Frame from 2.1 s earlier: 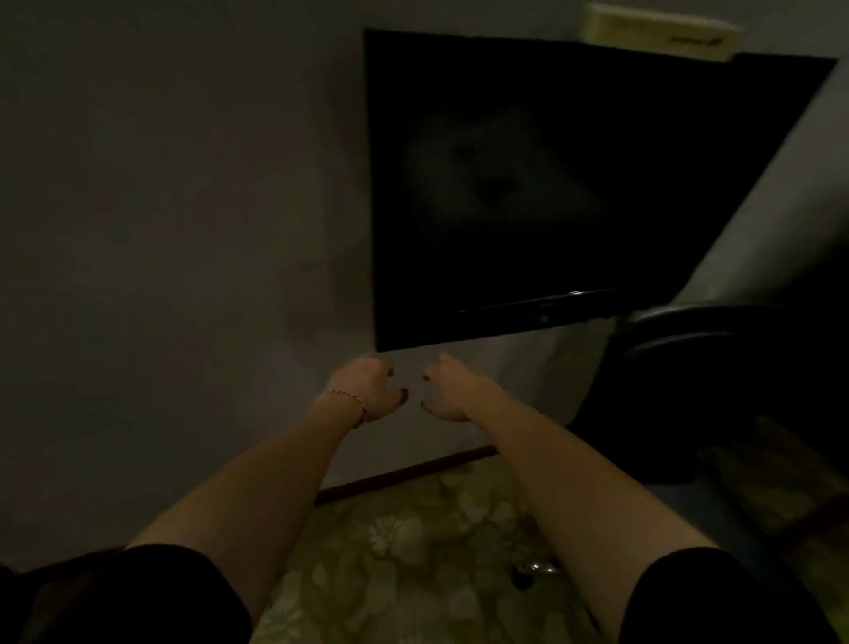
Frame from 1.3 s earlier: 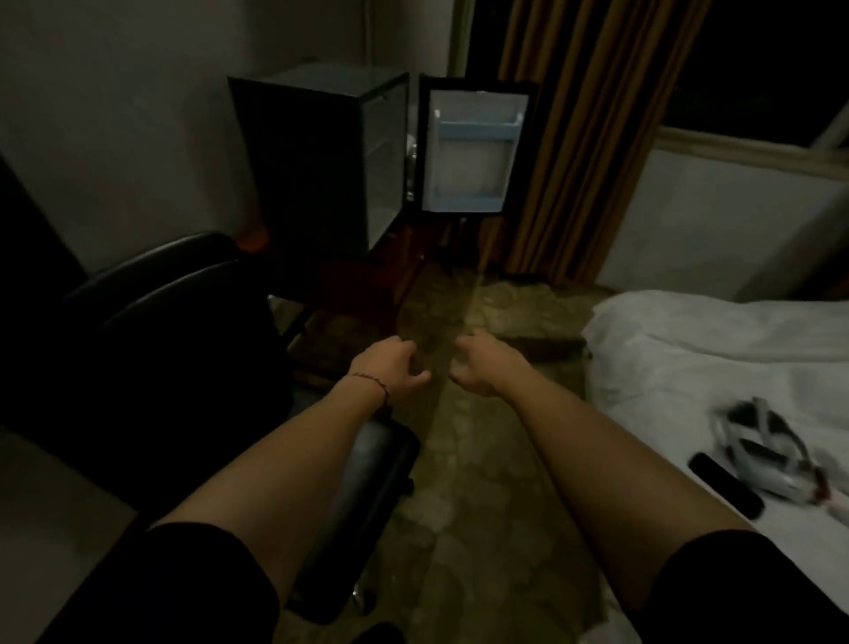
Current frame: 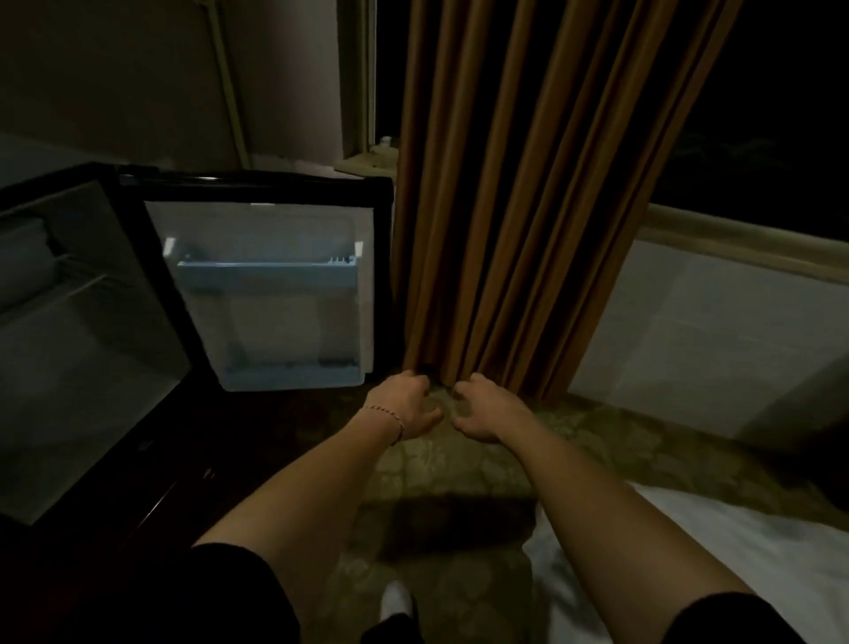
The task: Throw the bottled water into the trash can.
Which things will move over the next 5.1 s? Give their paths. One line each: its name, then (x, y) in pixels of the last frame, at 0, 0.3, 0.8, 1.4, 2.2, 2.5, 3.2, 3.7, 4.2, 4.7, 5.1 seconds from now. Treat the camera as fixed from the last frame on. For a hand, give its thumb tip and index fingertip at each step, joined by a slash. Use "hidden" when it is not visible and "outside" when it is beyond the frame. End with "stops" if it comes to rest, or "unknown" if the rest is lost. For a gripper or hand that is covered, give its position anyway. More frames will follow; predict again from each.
clear water bottle with white cap: hidden hidden (270, 273) (270, 273) (270, 273) (275, 274) (283, 272) (321, 261) (410, 292) (430, 361) (381, 482)
clear water bottle with white cap and label: hidden hidden (245, 264) (245, 264) (245, 264) (251, 265) (271, 243) (338, 236) (412, 264) (434, 328) (387, 429)
left hand: (444, 410)/(429, 392) (459, 315)/(446, 309) (431, 251)/(416, 250) (304, 209)/(288, 213) (270, 249)/(248, 252) (276, 254)/(257, 256) (273, 249)/(259, 248) (317, 240)/(306, 237) (406, 270)/(392, 268) (422, 333)/(403, 337) (368, 453)/(345, 467)
right hand: (450, 417)/(455, 391) (469, 315)/(471, 301) (443, 246)/(440, 238) (330, 214)/(317, 208) (261, 246)/(241, 247) (259, 254)/(231, 257) (267, 233)/(249, 237) (333, 221)/(319, 221) (410, 251)/(397, 252) (429, 317)/(410, 325) (376, 423)/(354, 442)

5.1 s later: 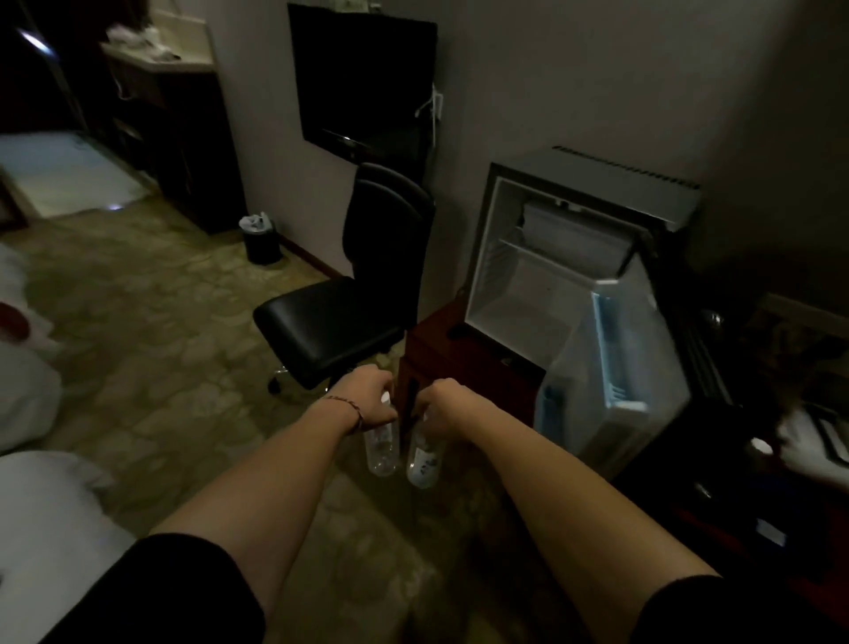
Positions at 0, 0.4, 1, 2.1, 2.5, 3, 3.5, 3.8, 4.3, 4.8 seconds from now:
clear water bottle with white cap: (382, 441) (285, 331) (218, 219) (188, 141) (208, 139) (229, 162) (248, 206) (248, 206) hidden hidden
clear water bottle with white cap and label: (424, 455) (337, 338) (261, 223) (216, 149) (227, 148) (240, 170) (256, 210) (255, 211) hidden hidden
left hand: (396, 412)/(393, 394) (302, 319)/(299, 309) (224, 216)/(220, 212) (194, 143)/(194, 142) (211, 142)/(213, 141) (231, 167)/(233, 166) (250, 208)/(252, 208) (250, 209)/(252, 207) (242, 158)/(242, 158) (251, 132)/(258, 132)
right hand: (424, 430)/(414, 410) (333, 315)/(327, 311) (256, 211)/(257, 211) (216, 143)/(216, 145) (228, 143)/(229, 145) (241, 167)/(243, 168) (256, 206)/(257, 207) (255, 208)/(257, 208) (247, 159)/(252, 160) (256, 135)/(265, 135)

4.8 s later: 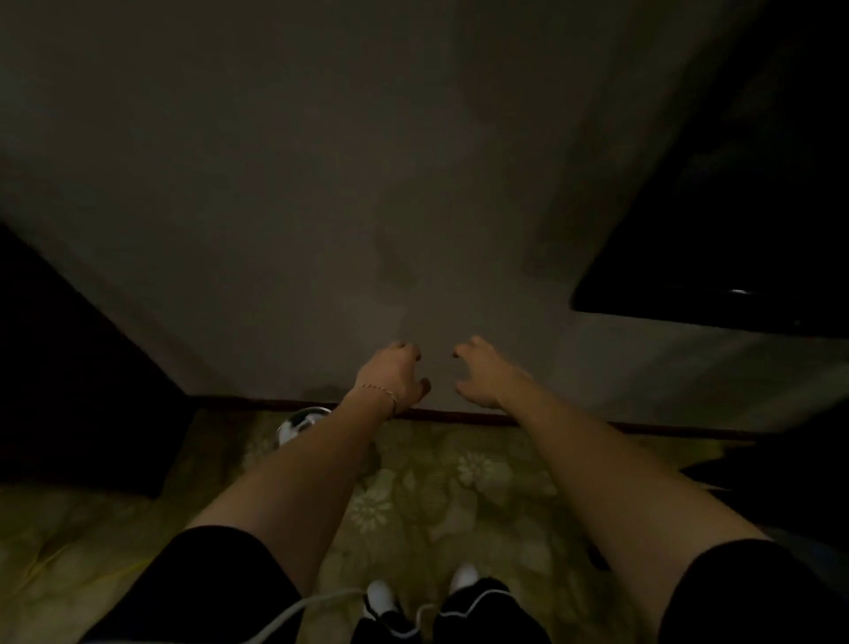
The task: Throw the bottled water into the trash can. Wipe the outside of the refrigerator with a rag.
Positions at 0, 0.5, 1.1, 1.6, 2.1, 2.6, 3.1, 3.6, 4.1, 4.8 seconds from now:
left hand: (430, 379)/(416, 353) (835, 562)/(800, 509) outside outside unknown
right hand: (454, 379)/(455, 353) outside outside outside unknown

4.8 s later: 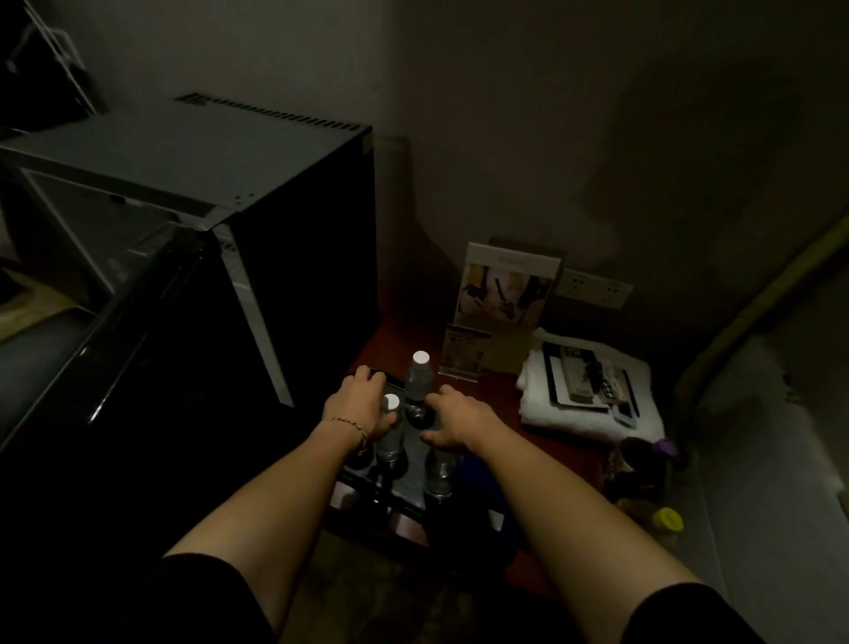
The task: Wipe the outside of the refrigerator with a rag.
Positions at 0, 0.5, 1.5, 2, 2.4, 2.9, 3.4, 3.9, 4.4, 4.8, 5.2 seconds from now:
blue rag: (488, 511) (488, 511) (488, 511) (488, 511) (488, 511) (487, 490) (494, 488) (527, 499) (416, 421) (176, 357) outside
mini refrigerator door: (133, 418) (133, 418) (85, 482) (52, 440) (115, 381) (155, 324) (155, 324) (155, 324) (155, 324) (155, 324) (157, 315)
left hand: (396, 414)/(382, 382) (356, 418)/(338, 386) (294, 437)/(287, 391) (276, 443)/(276, 406) (312, 448)/(305, 416) (323, 480)/(314, 444) (321, 480)/(307, 445) (323, 453)/(312, 413) (216, 461)/(208, 409) (100, 433)/(87, 376) (22, 291)/outside
right hand: (421, 436)/(423, 405) (385, 429)/(389, 396) (272, 383)/(268, 335) (335, 397)/(340, 364) (462, 416)/(476, 388) (485, 505)/(499, 469) (492, 502)/(488, 464) (542, 497)/(534, 460) (437, 439)/(425, 383) (217, 374)/(191, 318) (42, 225)/(18, 171)

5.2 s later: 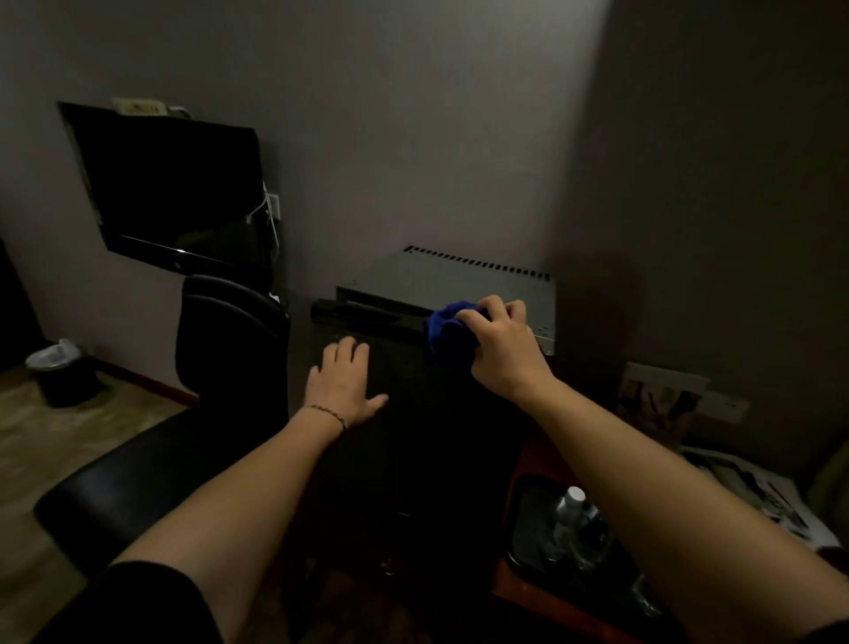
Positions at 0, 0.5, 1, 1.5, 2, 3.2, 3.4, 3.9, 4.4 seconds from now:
blue rag: (454, 335) (385, 242) (345, 228) (316, 210) (352, 217) (358, 209) (385, 215) (416, 223) (406, 211)
mini refrigerator door: (411, 418) (424, 425) (424, 397) stops
left hand: (388, 397)/(365, 344) (371, 318)/(352, 298) (366, 267)/(362, 268) (371, 259)/(374, 267) (377, 271)/(384, 270) (377, 263)/(380, 263) (389, 268)/(389, 259) (410, 271)/(405, 260) (412, 267)/(412, 258)
right hand: (471, 351)/(461, 315) (436, 286)/(431, 255) (384, 283)/(384, 266) (372, 275)/(378, 261) (382, 258)/(393, 250) (395, 272)/(391, 258) (406, 260)/(411, 250) (445, 274)/(456, 266) (435, 274)/(436, 262)

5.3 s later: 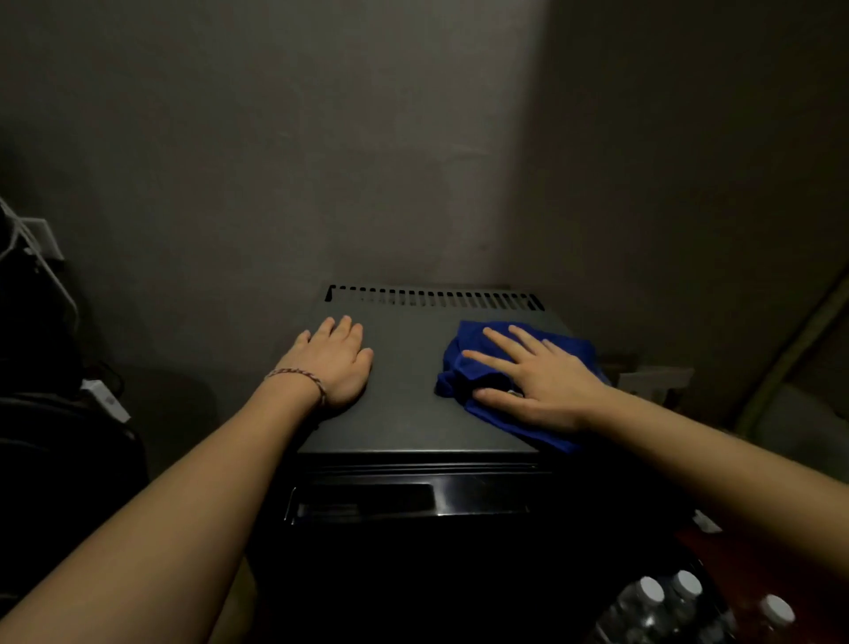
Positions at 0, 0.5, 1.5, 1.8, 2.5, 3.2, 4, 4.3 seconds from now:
blue rag: (513, 378) (386, 408) (425, 317) (452, 369) (426, 316) (424, 405) (449, 452) (394, 450)
left hand: (368, 346)/(358, 321) (306, 335)/(295, 314) (372, 384)/(326, 336) (374, 387)/(295, 335) (375, 387)/(300, 334) (332, 365)/(297, 338) stops
right hand: (483, 390)/(463, 348) (339, 426)/(324, 378) (385, 318)/(398, 293) (406, 389)/(400, 343) (392, 314)/(401, 291) (373, 426)/(366, 369) (427, 513)/(379, 444) (354, 510)/(318, 441)

